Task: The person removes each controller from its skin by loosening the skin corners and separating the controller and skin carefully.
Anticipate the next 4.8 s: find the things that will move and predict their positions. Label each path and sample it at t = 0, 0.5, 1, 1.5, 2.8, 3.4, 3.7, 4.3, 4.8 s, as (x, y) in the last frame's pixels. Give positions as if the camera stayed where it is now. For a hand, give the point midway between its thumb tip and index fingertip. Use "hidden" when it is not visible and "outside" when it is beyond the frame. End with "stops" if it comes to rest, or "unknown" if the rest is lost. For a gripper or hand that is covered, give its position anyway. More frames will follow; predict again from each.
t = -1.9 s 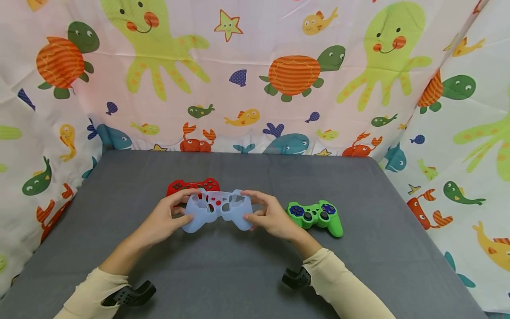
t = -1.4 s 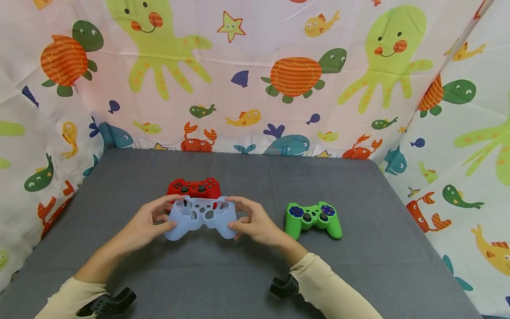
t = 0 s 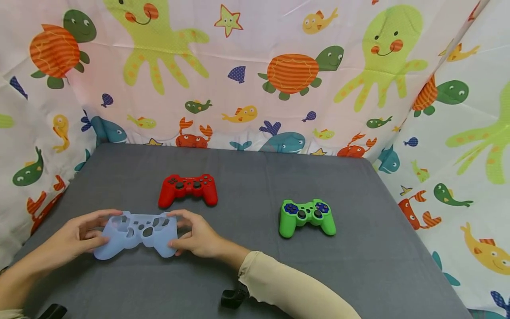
translucent pale blue controller skin: (137, 231) (118, 233) (100, 237) (93, 236) (96, 239) stops
left hand: (123, 222) (107, 223) (92, 226) (84, 226) (83, 228) (76, 212) (88, 208) (120, 199) (150, 195)
right hand: (171, 230) (153, 233) (138, 237) (130, 238) (135, 236) (154, 228) (161, 223) (187, 211) (203, 198)

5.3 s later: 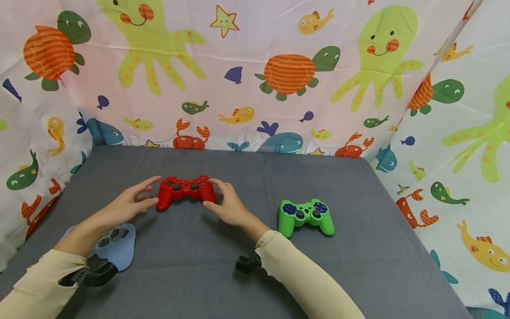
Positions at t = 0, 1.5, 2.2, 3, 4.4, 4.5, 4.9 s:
red game controller: (186, 189) (185, 190) (187, 193) (187, 205) (174, 233) (172, 235) (168, 241)
left hand: (165, 186) (171, 189) (171, 193) (169, 205) (155, 232) (154, 233) (150, 239)
right hand: (209, 190) (209, 188) (213, 193) (214, 205) (202, 232) (201, 234) (199, 240)

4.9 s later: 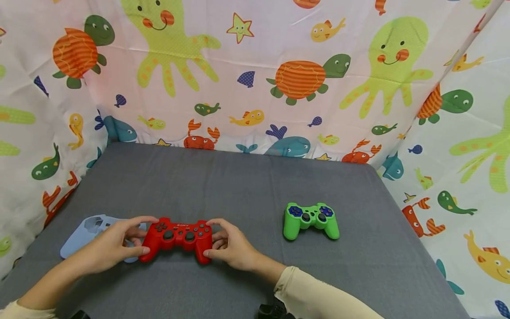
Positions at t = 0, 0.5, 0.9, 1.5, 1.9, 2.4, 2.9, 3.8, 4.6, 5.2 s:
left hand: (161, 234) (160, 237) (160, 239) (160, 238) (159, 236) (162, 220) (180, 204) (230, 196) (267, 198) (277, 201)
right hand: (207, 237) (207, 239) (206, 240) (206, 240) (206, 238) (221, 223) (236, 208) (270, 192) (303, 191) (321, 191)

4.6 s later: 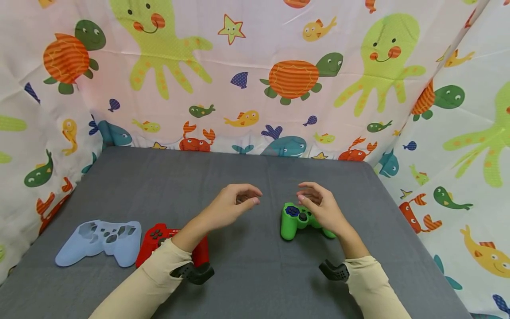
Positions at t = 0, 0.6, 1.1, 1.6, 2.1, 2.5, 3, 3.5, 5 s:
green silicone controller skin: (308, 217) (308, 217) (308, 217) (309, 216) (297, 209) (290, 207) (290, 212) (288, 216) (293, 236)
dark blue game controller: (303, 214) (303, 214) (303, 214) (309, 212) (299, 205) (292, 204) (291, 208) (289, 211) (294, 227)
left hand: (263, 198) (273, 202) (286, 207) (289, 212) (276, 201) (271, 203) (269, 208) (269, 210) (281, 232)
right hand: (299, 191) (317, 190) (325, 192) (324, 205) (314, 201) (310, 199) (310, 205) (304, 207) (301, 231)

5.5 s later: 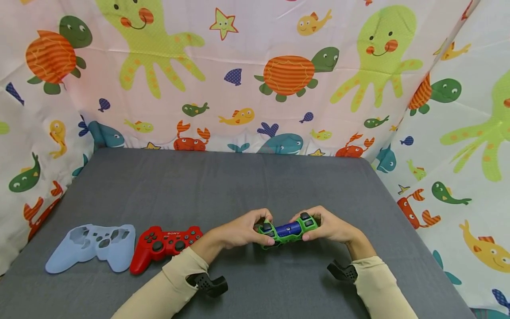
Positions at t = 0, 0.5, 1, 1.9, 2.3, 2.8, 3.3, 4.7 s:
green silicone controller skin: (288, 237) (288, 230) (285, 224) (285, 223) (286, 227) (286, 229) (287, 234) (282, 216)
dark blue game controller: (288, 229) (289, 222) (287, 216) (285, 215) (286, 218) (286, 221) (287, 226) (282, 209)
left hand: (273, 232) (271, 224) (265, 220) (274, 214) (276, 217) (275, 218) (277, 222) (267, 206)
right hand: (297, 229) (299, 225) (299, 221) (295, 210) (295, 212) (300, 216) (306, 221) (308, 212)

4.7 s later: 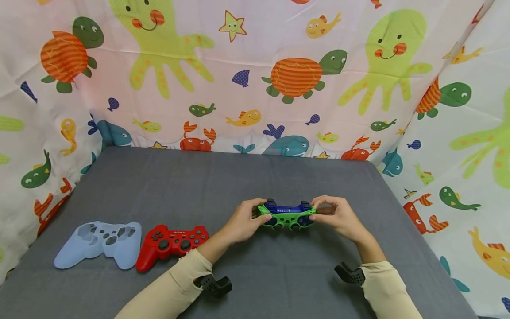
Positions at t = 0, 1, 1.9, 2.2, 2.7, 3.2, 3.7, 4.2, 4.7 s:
green silicone controller skin: (287, 218) (282, 207) (284, 214) stops
left hand: (272, 207) (263, 201) (267, 214) stops
right hand: (314, 214) (303, 205) (305, 217) (305, 217) (306, 218) (302, 214) (305, 217) (306, 219) (304, 215)

